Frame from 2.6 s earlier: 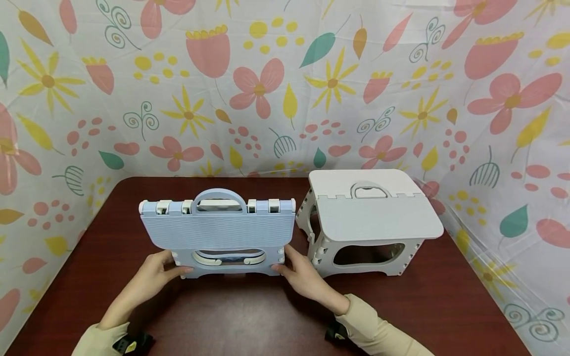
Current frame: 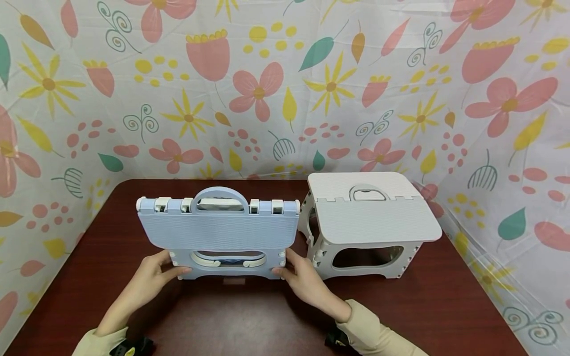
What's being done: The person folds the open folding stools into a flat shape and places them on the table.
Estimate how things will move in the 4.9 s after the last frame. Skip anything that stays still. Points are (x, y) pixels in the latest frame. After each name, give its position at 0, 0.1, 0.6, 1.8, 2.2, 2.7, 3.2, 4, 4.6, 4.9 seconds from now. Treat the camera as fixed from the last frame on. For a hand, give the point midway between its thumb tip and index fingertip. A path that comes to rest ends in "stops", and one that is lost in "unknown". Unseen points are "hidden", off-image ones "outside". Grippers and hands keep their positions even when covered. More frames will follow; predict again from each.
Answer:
light blue folding stool: (223, 238) (222, 238) (222, 238) (224, 234) (226, 231) stops

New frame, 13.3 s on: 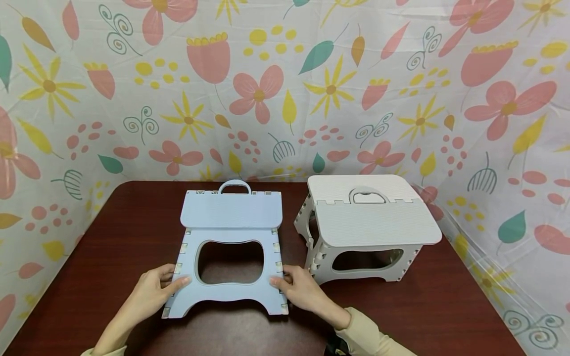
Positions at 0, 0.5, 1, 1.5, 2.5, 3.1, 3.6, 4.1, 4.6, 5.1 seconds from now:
right hand: (280, 279) (279, 279) (279, 281) (279, 282) (279, 283) (279, 284) (278, 285) (282, 289) stops

